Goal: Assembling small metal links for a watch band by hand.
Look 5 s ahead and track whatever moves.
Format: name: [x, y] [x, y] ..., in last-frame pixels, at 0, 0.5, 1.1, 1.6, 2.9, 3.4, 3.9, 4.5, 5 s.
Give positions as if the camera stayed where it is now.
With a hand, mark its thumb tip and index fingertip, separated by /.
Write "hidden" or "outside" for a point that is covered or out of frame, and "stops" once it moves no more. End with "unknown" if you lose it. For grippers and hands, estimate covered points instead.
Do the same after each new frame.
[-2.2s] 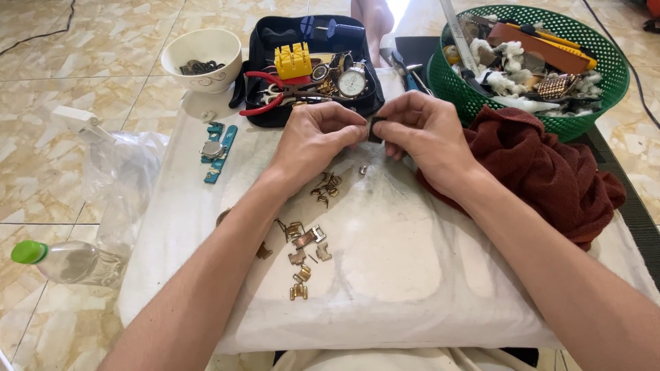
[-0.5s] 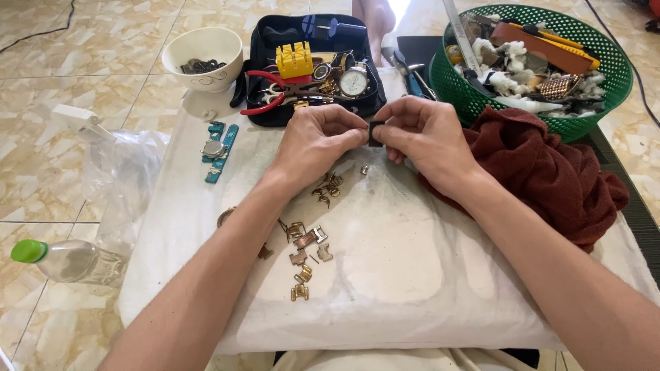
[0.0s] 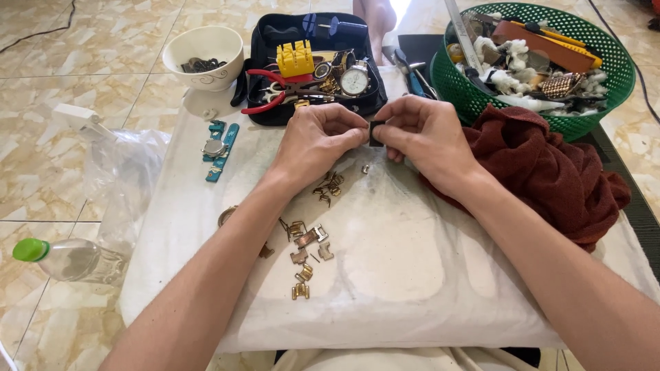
right hand: [377, 134]/[376, 117] [375, 136]/[374, 121] [378, 128]/[378, 113] [382, 126]/[380, 110] [381, 128]/[376, 112] [387, 125]/[383, 112] [383, 128]/[379, 113] stops

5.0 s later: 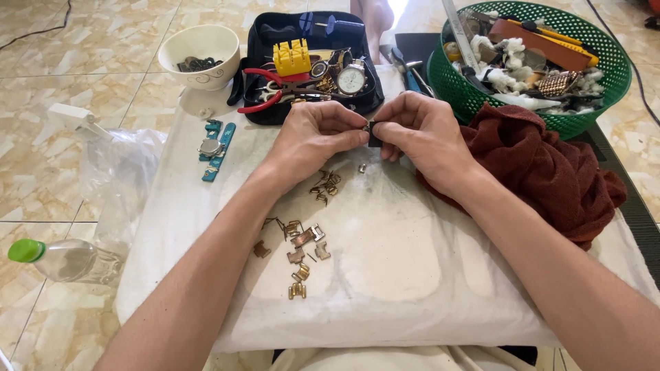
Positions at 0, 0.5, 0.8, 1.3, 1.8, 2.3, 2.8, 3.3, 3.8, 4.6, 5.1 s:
small dark sandpaper piece: [374, 134] [375, 134] [378, 130] [375, 133] [375, 136] [377, 124] [371, 120] [374, 130] [378, 134] stops
right hand: [379, 130]/[374, 117] [379, 128]/[377, 115] [382, 126]/[379, 111] [380, 126]/[378, 113] [378, 131]/[377, 118] [384, 124]/[383, 107] [376, 131]/[373, 120] [379, 129]/[376, 113] [382, 129]/[377, 116] stops

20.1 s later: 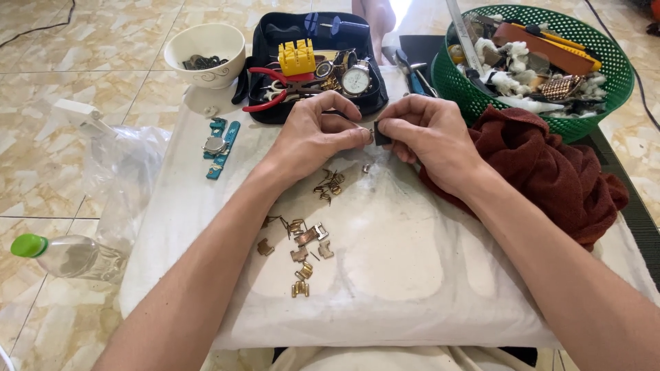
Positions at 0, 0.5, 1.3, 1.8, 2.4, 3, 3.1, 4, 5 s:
left hand: [365, 140]/[362, 118] [365, 138]/[363, 128] stops

